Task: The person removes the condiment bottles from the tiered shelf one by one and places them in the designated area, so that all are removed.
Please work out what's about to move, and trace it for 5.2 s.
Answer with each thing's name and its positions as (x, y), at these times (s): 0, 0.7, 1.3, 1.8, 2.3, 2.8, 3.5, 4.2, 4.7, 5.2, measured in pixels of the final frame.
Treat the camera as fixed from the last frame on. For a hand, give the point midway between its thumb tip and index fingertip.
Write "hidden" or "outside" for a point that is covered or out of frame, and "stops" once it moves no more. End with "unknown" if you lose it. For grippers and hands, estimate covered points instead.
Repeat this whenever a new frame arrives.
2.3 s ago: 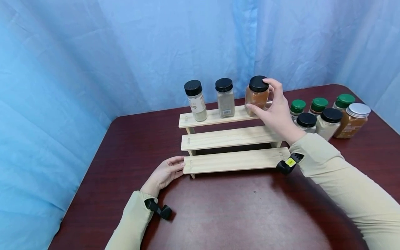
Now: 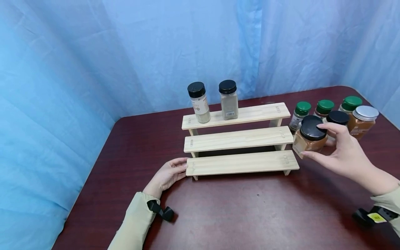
square jar of orange-brown spice with black lid: (309, 138) (316, 147) (316, 151) stops
right hand: (315, 139) (321, 147) (321, 150) (322, 149) (324, 150) (322, 149) (323, 138) (289, 117) (262, 99) (240, 94)

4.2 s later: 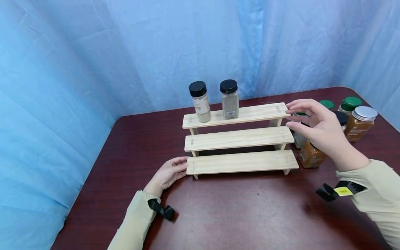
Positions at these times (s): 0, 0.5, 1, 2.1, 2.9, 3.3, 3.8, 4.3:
tall square jar of gray spice with black lid: (229, 99) (229, 99) (229, 99) (229, 100) (230, 101) (233, 108) (245, 114) (264, 120)
right hand: (290, 117) (262, 98) (241, 94) (232, 96) (233, 100) (238, 105) (252, 112) (271, 119)

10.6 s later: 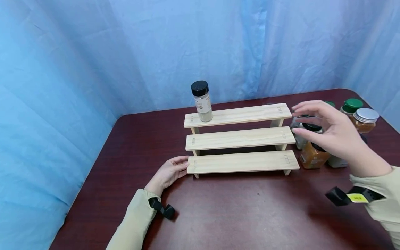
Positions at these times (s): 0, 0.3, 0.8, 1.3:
right hand: (297, 122) (270, 110) (236, 97) (214, 96)

